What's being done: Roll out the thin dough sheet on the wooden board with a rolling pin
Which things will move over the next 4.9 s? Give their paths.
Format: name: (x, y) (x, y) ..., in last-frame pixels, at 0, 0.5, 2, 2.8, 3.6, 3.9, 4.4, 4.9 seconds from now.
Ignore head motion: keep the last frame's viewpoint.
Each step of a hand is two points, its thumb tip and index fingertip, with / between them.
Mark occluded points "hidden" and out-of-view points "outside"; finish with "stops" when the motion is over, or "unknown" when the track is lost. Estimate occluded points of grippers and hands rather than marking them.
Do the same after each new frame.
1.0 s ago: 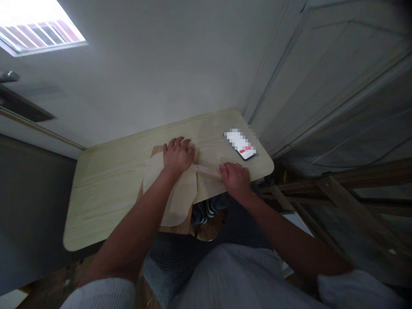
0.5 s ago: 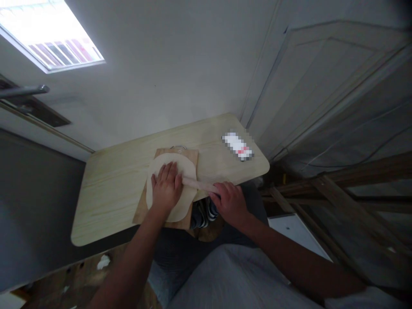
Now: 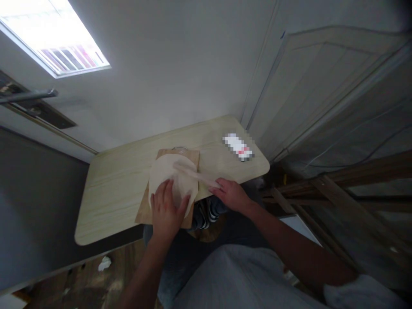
round thin dough sheet: (173, 185) (171, 183) (147, 171) (179, 180) (179, 177) (179, 177) (183, 177) (186, 178)
wooden rolling pin: (202, 179) (210, 163) hidden hidden (202, 156) (213, 160) (210, 159) (216, 155)
left hand: (188, 196)/(173, 180) (190, 202)/(188, 186) (121, 163)/(120, 161) unknown
right hand: (211, 188)/(217, 191) (218, 175)/(223, 176) (165, 146)/(175, 150) (170, 155)/(172, 152) (197, 159)/(200, 153) (219, 170)/(224, 167) (216, 166)/(221, 165) (223, 167)/(226, 167)

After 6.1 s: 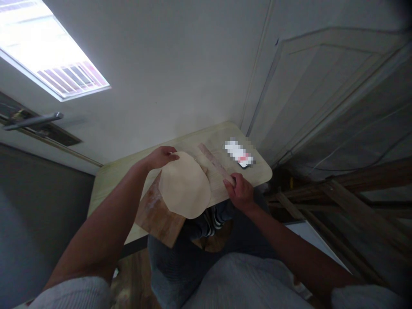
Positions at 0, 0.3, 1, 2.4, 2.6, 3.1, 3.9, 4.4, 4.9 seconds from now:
round thin dough sheet: (185, 185) (174, 179) (166, 194) (164, 191) (165, 191) (164, 191) (170, 197) stops
wooden rolling pin: (218, 167) (219, 167) (220, 167) (217, 167) (218, 168) (219, 168) (217, 170) (192, 218) (195, 213)
left hand: (180, 157)/(178, 159) (153, 161)/(151, 164) (151, 219)/(149, 217) (170, 160)/(163, 162) (159, 171)/(154, 174) (146, 203)/(141, 203) (153, 222)/(148, 225) (153, 230)/(149, 235) (185, 191)/(182, 181)
right hand: (226, 181)/(230, 178) (226, 181)/(230, 178) (226, 181)/(231, 177) (225, 182)/(230, 179) (225, 182)/(230, 179) (226, 182)/(230, 178) (225, 184)/(229, 180) (208, 229)/(211, 224) (211, 222)/(214, 216)

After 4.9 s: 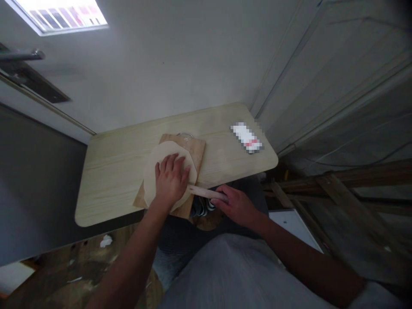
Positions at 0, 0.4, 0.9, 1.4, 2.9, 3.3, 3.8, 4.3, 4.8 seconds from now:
wooden rolling pin: (197, 191) (203, 180) (205, 178) (207, 175) (211, 171) (209, 176) (213, 168) stops
left hand: (188, 169)/(185, 158) (197, 149)/(194, 142) (185, 156)/(185, 153) (192, 154)/(190, 144) (196, 148)/(194, 141) (192, 158)/(191, 148) (197, 145)/(195, 137) (195, 152)/(193, 144) (195, 189)/(180, 169)
right hand: (213, 200)/(216, 196) (220, 184)/(222, 185) (220, 187)/(222, 186) (223, 183)/(226, 182) (229, 180)/(228, 176) (227, 188)/(226, 181) (233, 176)/(232, 172) (230, 182)/(230, 176) (231, 179)/(229, 174)

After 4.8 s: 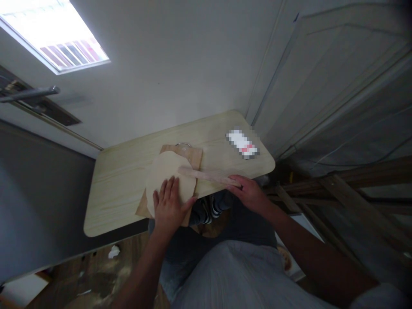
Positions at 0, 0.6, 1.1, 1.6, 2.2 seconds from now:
wooden rolling pin: (210, 177) (206, 185) (198, 190) (203, 184) (185, 199)
left hand: (194, 197)/(178, 178) (181, 202)/(177, 183) (180, 161)/(180, 153) (190, 150)/(190, 144) (171, 168)/(173, 162)
right hand: (228, 186)/(227, 180) (224, 196)/(223, 190) (215, 203)/(215, 203) (220, 191)/(220, 199) (202, 213)/(207, 217)

